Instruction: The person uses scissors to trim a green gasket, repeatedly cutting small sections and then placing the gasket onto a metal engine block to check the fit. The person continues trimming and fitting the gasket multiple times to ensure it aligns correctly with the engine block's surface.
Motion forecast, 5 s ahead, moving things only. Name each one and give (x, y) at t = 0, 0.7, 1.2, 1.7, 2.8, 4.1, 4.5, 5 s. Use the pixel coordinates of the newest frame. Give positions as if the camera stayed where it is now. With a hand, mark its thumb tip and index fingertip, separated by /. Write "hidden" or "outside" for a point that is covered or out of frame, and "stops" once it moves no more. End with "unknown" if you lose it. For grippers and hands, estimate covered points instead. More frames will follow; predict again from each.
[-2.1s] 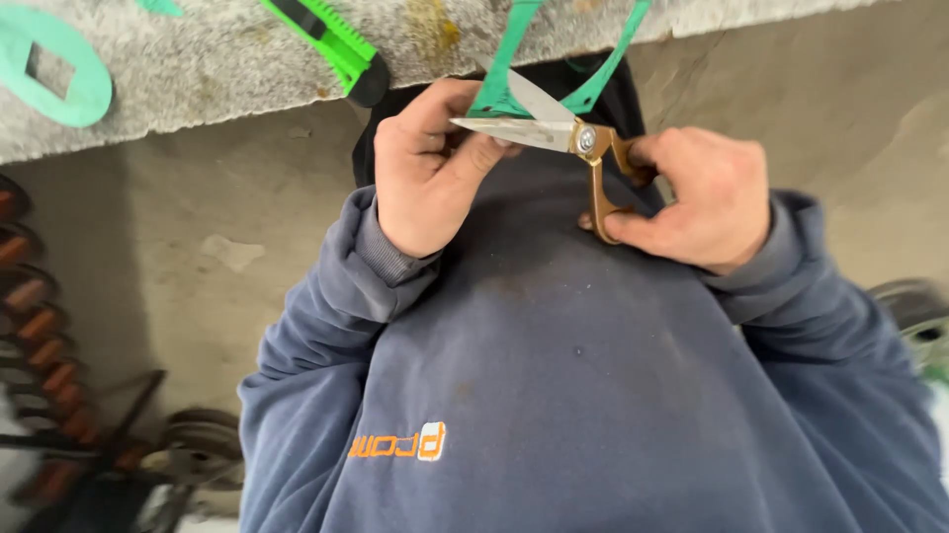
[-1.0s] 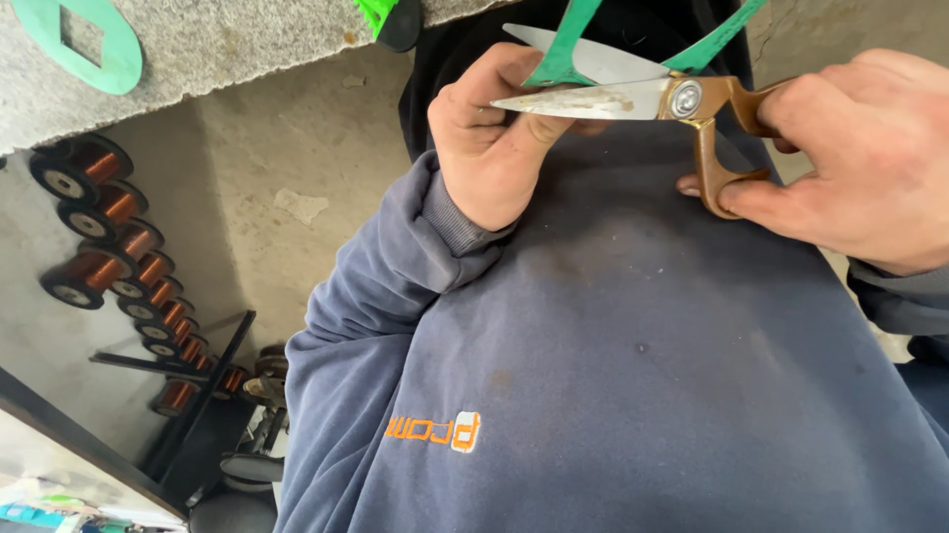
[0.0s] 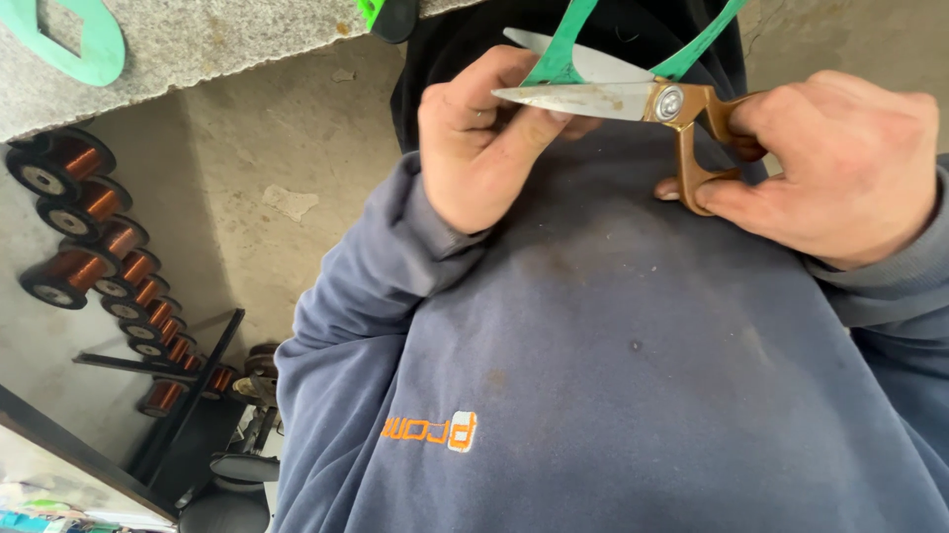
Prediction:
brass-handled scissors: (661, 102) (648, 138) stops
square green gasket with round opening: (623, 30) (652, 31) (650, 31) (632, 31) (622, 41) (615, 45) stops
left hand: (554, 96)/(558, 70) (556, 133)/(582, 141) (552, 129)/(587, 123) (553, 135)/(591, 129) (565, 138)/(594, 134) (568, 147)/(596, 141) (570, 148)/(597, 140) (573, 155)/(596, 156)
right hand: (675, 187)/(746, 140) (676, 201)/(725, 144) (674, 210)/(724, 157) (663, 218)/(713, 154) (673, 226)/(724, 160) (671, 228)/(722, 166) (677, 226)/(725, 166) (672, 230)/(736, 166)

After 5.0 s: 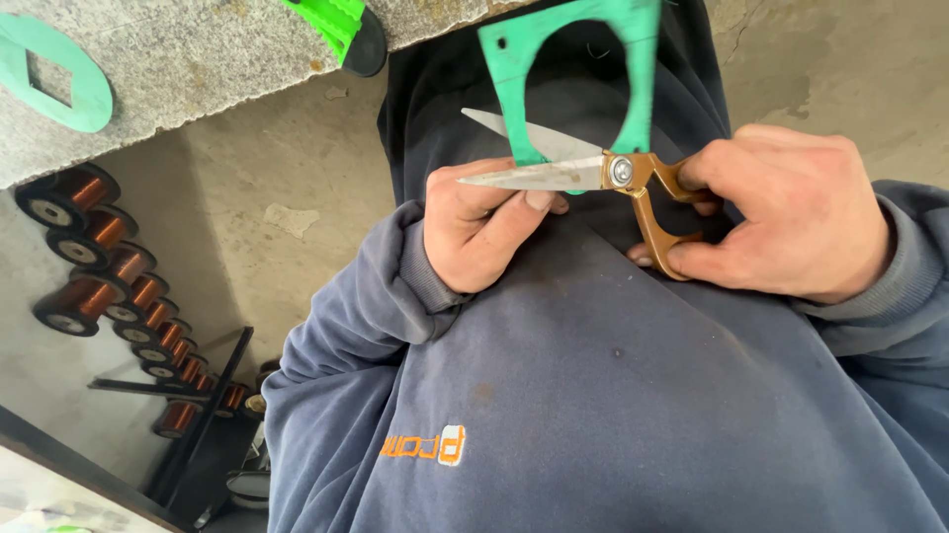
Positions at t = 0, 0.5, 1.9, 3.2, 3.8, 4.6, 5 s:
brass-handled scissors: (615, 172) (616, 175) (613, 173) (608, 170) (608, 171) (606, 169) (679, 177)
square green gasket with round opening: (577, 92) (580, 96) (576, 92) (573, 88) (577, 90) (580, 90) (555, 67)
left hand: (542, 189)/(565, 188) (544, 192)/(568, 186) (548, 187)/(572, 183) (548, 181)/(583, 167) (553, 185)/(585, 168) (555, 185)/(583, 168) (521, 167)/(555, 158)
right hand: (643, 252)/(698, 191) (647, 252)/(694, 191) (642, 251)/(691, 196) (641, 248)/(690, 197) (637, 253)/(686, 197) (635, 253)/(681, 194) (697, 265)/(732, 186)

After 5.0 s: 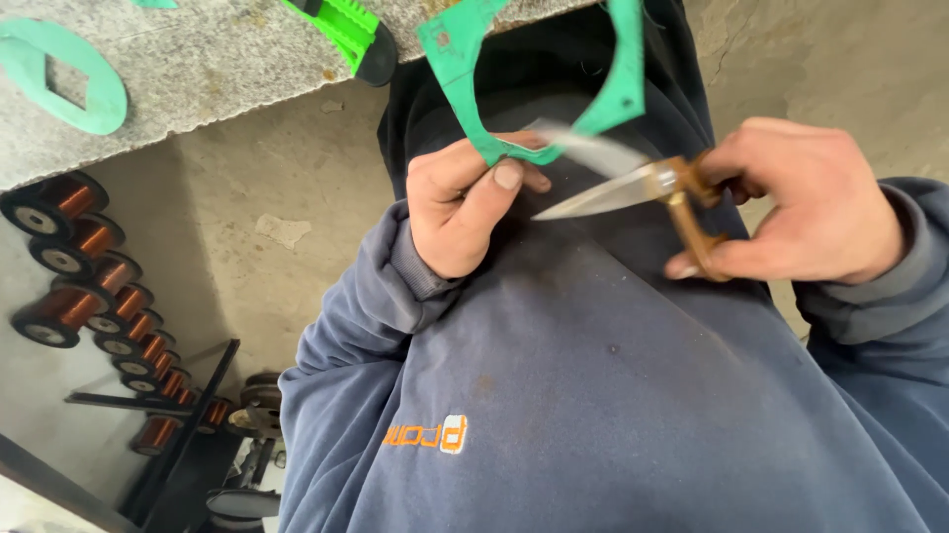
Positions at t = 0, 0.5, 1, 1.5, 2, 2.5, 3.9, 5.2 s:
brass-handled scissors: (660, 179) outside (789, 60) (841, 22) outside hidden hidden hidden
square green gasket with round opening: (541, 71) (568, 80) (551, 110) (574, 78) (584, 59) hidden hidden hidden
left hand: (509, 165)/(542, 157) (511, 174)/(538, 162) (521, 160)/(522, 164) (495, 148)/(507, 144) (490, 166)/(493, 131) unknown
right hand: (680, 262)/(709, 186) (641, 152)/(705, 45) (619, 175)/(673, 113) (648, 133)/(731, 64) (672, 90)/(757, 13) unknown

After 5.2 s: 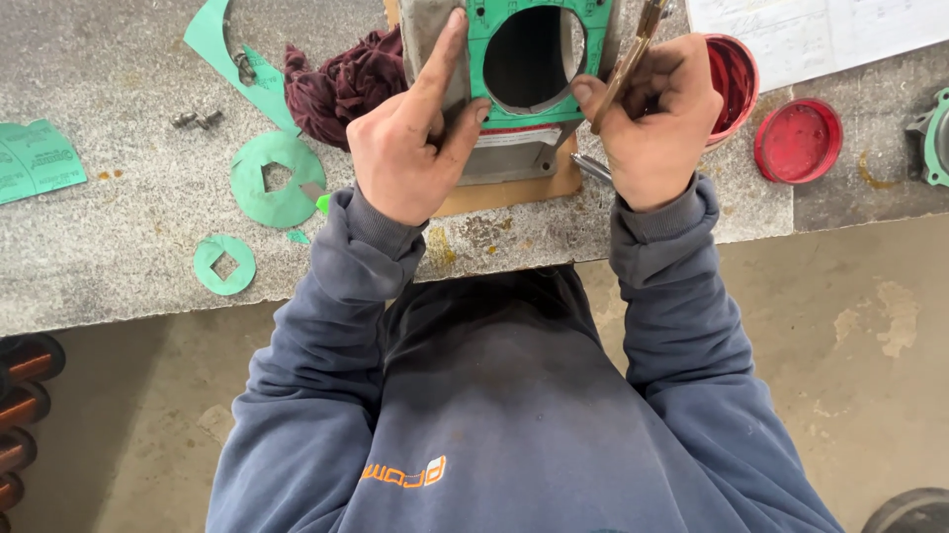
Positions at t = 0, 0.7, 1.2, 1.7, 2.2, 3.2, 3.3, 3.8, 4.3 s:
brass-handled scissors: (644, 33) (638, 25) (651, 47) (705, 135) (695, 143) (608, 66) (610, 70) hidden hidden
square green gasket with round opening: (534, 56) (528, 57) (536, 62) (550, 126) (559, 136) (536, 63) (542, 65) (552, 102) (549, 102)
left hand: (481, 107)/(452, 27) (481, 105)/(477, 89) (503, 112)/(480, 92) (499, 133)/(475, 113) (485, 142)/(483, 116) (515, 103)/(490, 43) (519, 103)/(496, 43) (525, 109)/(494, 68) (527, 112)/(498, 73)
right hand: (585, 78)/(634, 77) (579, 77)/(632, 78) (582, 86)/(634, 89) (602, 159)/(656, 124) (600, 173)/(637, 138) (586, 73)/(611, 51) (587, 72)/(610, 59) (633, 109)/(624, 105) (646, 122)/(633, 109)

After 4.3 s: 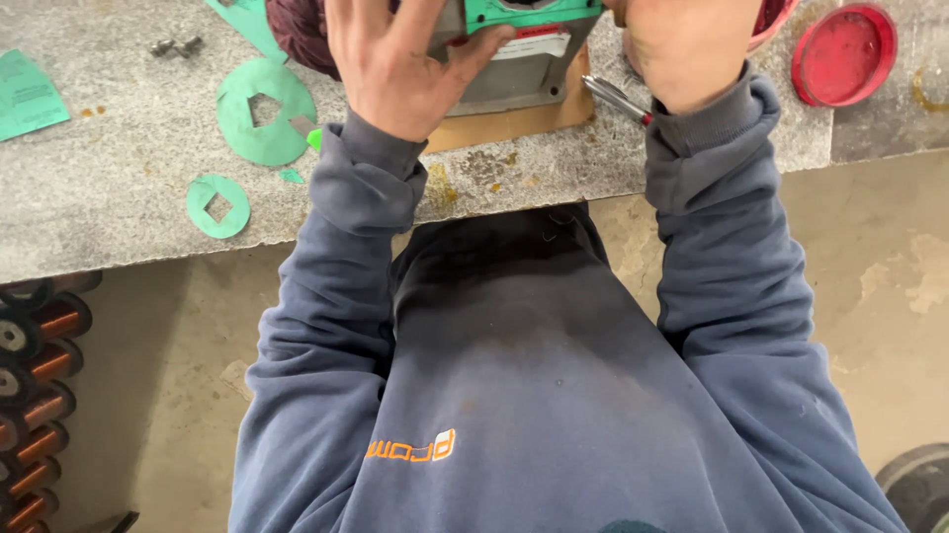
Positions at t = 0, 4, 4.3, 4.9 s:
brass-handled scissors: hidden (698, 18) (579, 269) (541, 243)
square green gasket with round opening: (531, 12) (556, 4) (549, 84) (568, 184)
left hand: (502, 26)/outside outside (477, 123)/(469, 104) (498, 224)/(502, 203)
right hand: (655, 31)/(638, 15) (627, 22)/(683, 14) (561, 290)/(582, 261) (525, 303)/(558, 276)

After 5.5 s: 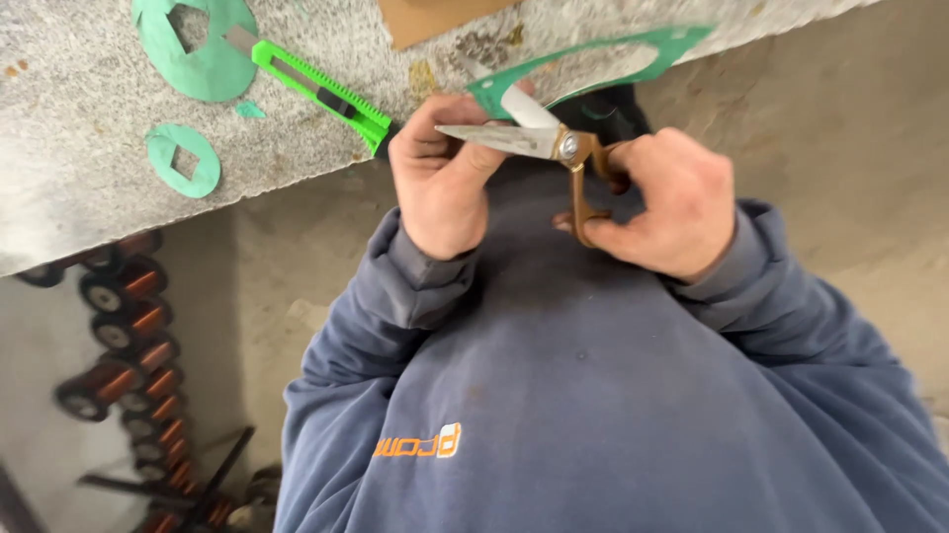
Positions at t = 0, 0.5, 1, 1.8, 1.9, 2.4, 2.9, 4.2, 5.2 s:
brass-handled scissors: (564, 145) (560, 164) (566, 166) (567, 176) (570, 174) (570, 181) (574, 185) (590, 197) (607, 193)
square green gasket with round opening: (578, 77) (527, 104) (525, 111) (555, 123) (532, 117) (521, 124) (524, 128) (606, 207) (537, 143)
left hand: (506, 136)/(492, 121) (504, 171)/(495, 156) (512, 173)/(508, 160) (505, 171)/(502, 159) (506, 175)/(504, 159) (510, 182)/(502, 167) (514, 183)/(512, 171) (523, 190)/(523, 171) (535, 196)/(527, 176)
right hand: (565, 218)/(608, 169) (573, 226)/(620, 188) (575, 230)/(617, 189) (581, 235)/(621, 187) (584, 231)/(625, 185) (591, 234)/(627, 184) (606, 234)/(644, 186) (608, 258)/(605, 212) (638, 263)/(660, 221)

